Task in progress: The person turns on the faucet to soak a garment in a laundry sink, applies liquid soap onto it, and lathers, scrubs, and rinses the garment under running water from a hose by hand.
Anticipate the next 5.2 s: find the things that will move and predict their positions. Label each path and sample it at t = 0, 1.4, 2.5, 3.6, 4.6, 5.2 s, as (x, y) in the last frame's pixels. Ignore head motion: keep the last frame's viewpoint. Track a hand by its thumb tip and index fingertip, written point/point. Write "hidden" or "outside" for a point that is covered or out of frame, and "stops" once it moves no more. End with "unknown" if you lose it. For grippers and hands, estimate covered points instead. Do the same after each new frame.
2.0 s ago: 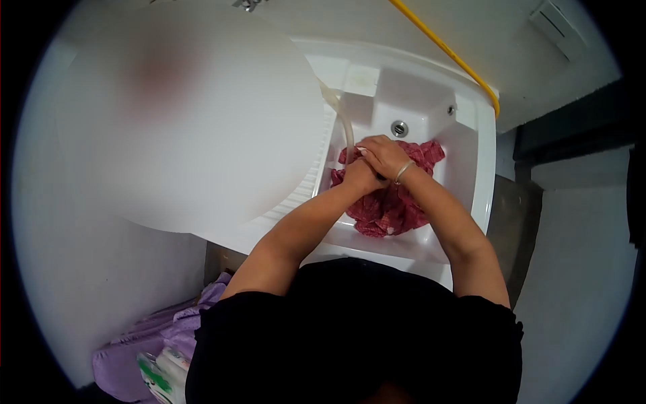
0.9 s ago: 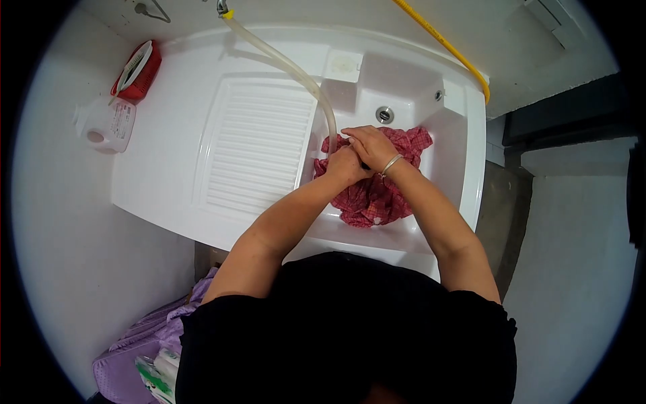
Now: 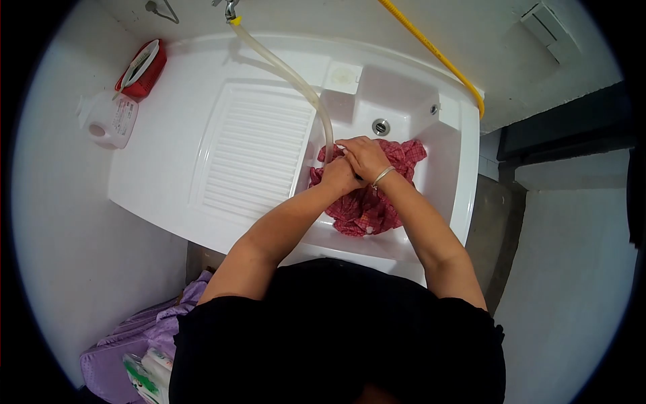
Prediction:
red patterned garment: (365, 196) (365, 196) (368, 182) (370, 178) (373, 192) (377, 187)
black pump soap bottle: (357, 176) (104, 165) (107, 161) stops
left hand: (365, 183)/(357, 164) (99, 159)/(101, 159) (366, 218)/(360, 201) (358, 218)/(362, 187) (353, 224)/(362, 195) (355, 224)/(367, 190)
right hand: (346, 151)/(341, 142) (423, 189)/(417, 182) (399, 179)/(405, 153) (372, 147)/(377, 135) (360, 176)/(360, 167) (364, 161)/(367, 158)

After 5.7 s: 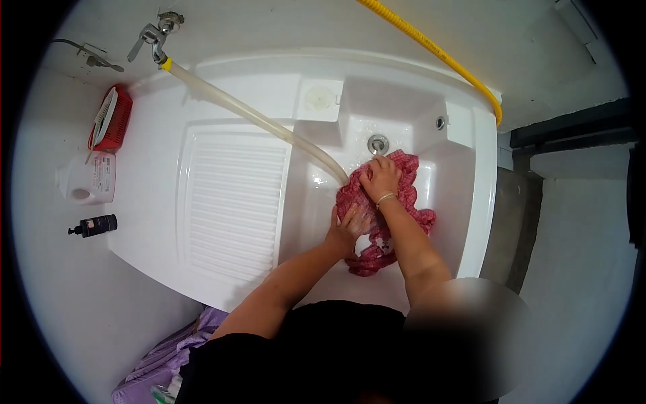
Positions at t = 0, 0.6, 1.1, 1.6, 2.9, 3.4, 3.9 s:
red patterned garment: (380, 214) (380, 216) (382, 212) (383, 217) (374, 188) (377, 193) (376, 204)
left hand: (356, 258)/(367, 220) (356, 260)/(369, 219) (356, 262)/(367, 222) (394, 192)/(392, 181) (382, 163)/(378, 158) (375, 169)/(372, 163) (378, 184)/(375, 178)
right hand: (362, 177)/(367, 176) (372, 215)/(376, 206) (360, 208)/(365, 201) (396, 200)/(401, 192) (393, 171)/(395, 169) (389, 177)/(391, 166) (386, 187)/(385, 181)

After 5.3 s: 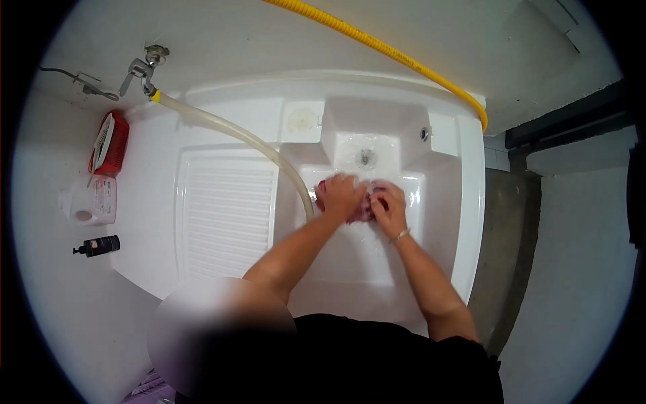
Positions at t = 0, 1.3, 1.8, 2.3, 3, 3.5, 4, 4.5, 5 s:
red patterned garment: (359, 202) (364, 216) (362, 224) (373, 228) (364, 218) stops
left hand: (363, 187)/(350, 178) (352, 202)/(368, 207) (328, 188)/(342, 188) (354, 211)/(363, 211) (328, 183)/(343, 184) (335, 199)/(351, 205) (343, 194)/(345, 196) (348, 205)/(361, 204) (349, 212)/(357, 218)
right hand: (373, 203)/(374, 191) (344, 231)/(348, 228) (340, 210)/(348, 202) (339, 210)/(346, 213) (330, 205)/(334, 195) (337, 210)/(351, 213) (365, 202)/(370, 191) (342, 216)/(349, 206) (365, 210)/(380, 197)

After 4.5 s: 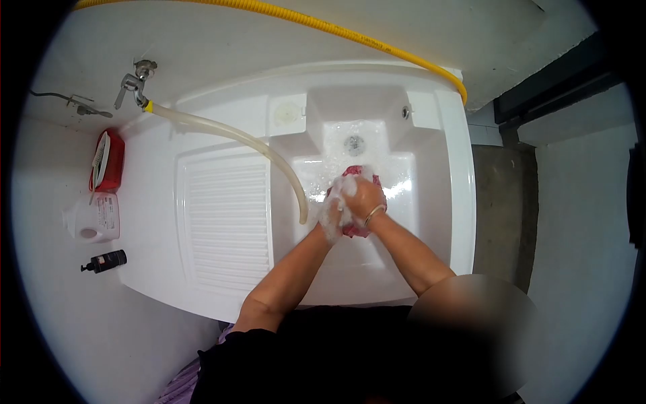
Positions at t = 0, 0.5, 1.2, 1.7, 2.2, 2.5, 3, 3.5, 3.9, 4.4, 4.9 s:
red patterned garment: (355, 200) (358, 205) (363, 212) (346, 190) (354, 205) (357, 205) (348, 211) (339, 206) (343, 199) (350, 207) (362, 203)
left hand: (340, 189)/(353, 188) (342, 196)/(351, 202) (341, 194)/(351, 188) (334, 181)/(347, 184) (349, 194)/(355, 186) (347, 198)/(355, 180) (345, 204)/(354, 203) (338, 181)/(339, 185) (347, 193)/(351, 193) (349, 197)/(361, 196) (356, 204)/(353, 197)
right hand: (335, 200)/(341, 191) (358, 194)/(372, 180) (337, 203)/(339, 194) (352, 197)/(363, 178) (348, 195)/(353, 188) (368, 185)/(373, 180) (328, 233)/(331, 220) (335, 215)/(342, 209) (355, 196)/(360, 177) (344, 203)/(351, 193) (386, 185)/(394, 176)

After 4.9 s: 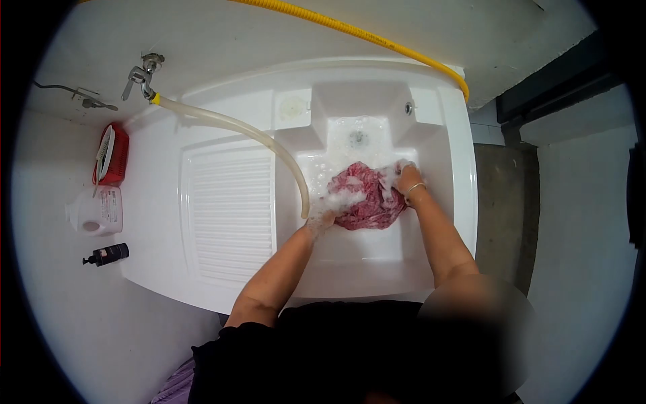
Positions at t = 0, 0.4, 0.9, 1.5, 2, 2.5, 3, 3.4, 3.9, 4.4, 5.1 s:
red patterned garment: (365, 197) (349, 207) (343, 201) (346, 212) (342, 204) (342, 203) (341, 204) (351, 196) (351, 217) (350, 207) (361, 217)
left hand: (360, 197)/(357, 190) (340, 191)/(353, 187) (346, 182)/(349, 182) (334, 185)/(349, 189) (349, 181)/(359, 177) (345, 186)/(352, 189) (362, 195)/(371, 181) (363, 181)/(367, 187) (321, 181)/(337, 184) (345, 181)/(362, 185) (338, 202)/(351, 198)
right hand: (389, 179)/(397, 171) (331, 225)/(334, 209) (341, 199)/(350, 191) (328, 222)/(334, 208) (344, 202)/(346, 184) (351, 190)/(351, 179) (339, 195)/(343, 183) (378, 180)/(380, 170) (325, 221)/(330, 209) (348, 201)/(347, 195) (331, 218)/(335, 212)

